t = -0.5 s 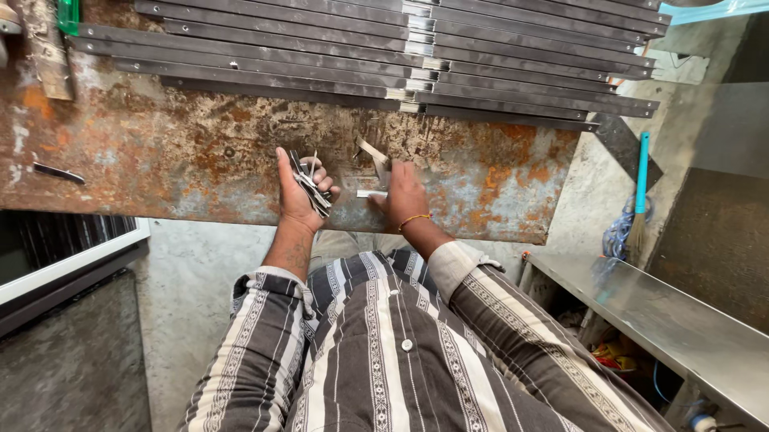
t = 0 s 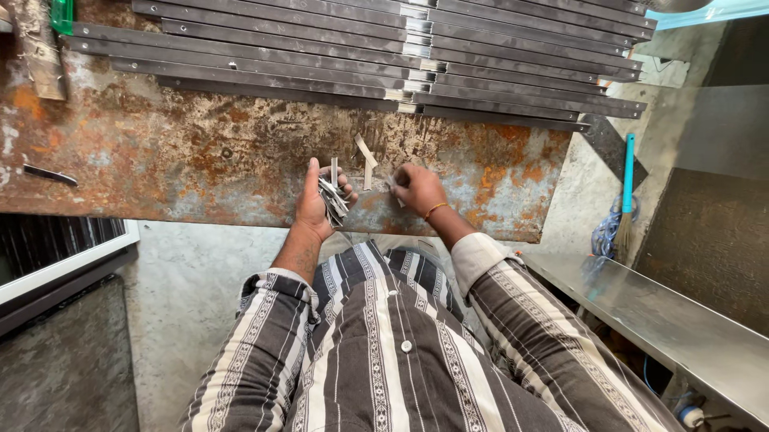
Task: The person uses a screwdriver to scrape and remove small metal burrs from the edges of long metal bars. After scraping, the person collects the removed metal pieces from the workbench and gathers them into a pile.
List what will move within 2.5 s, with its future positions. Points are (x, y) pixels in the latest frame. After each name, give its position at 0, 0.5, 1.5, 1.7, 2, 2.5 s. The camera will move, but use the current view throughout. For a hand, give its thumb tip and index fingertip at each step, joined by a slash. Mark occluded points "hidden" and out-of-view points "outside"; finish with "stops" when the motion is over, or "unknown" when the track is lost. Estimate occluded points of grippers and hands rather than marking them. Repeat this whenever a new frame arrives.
bundle of small metal strips: (333, 200) (338, 196) (337, 186) (330, 188) (306, 200) (305, 198)
left hand: (311, 160)/(335, 170) (322, 161)/(345, 168) (316, 152)/(347, 154) (303, 155)/(335, 161) (280, 164)/(309, 175) (278, 165)/(304, 171)
right hand: (391, 188)/(398, 177) (370, 164)/(385, 157) (361, 179)/(362, 175) (370, 157)/(371, 148) (369, 161)/(369, 157) (336, 159)/(340, 153)

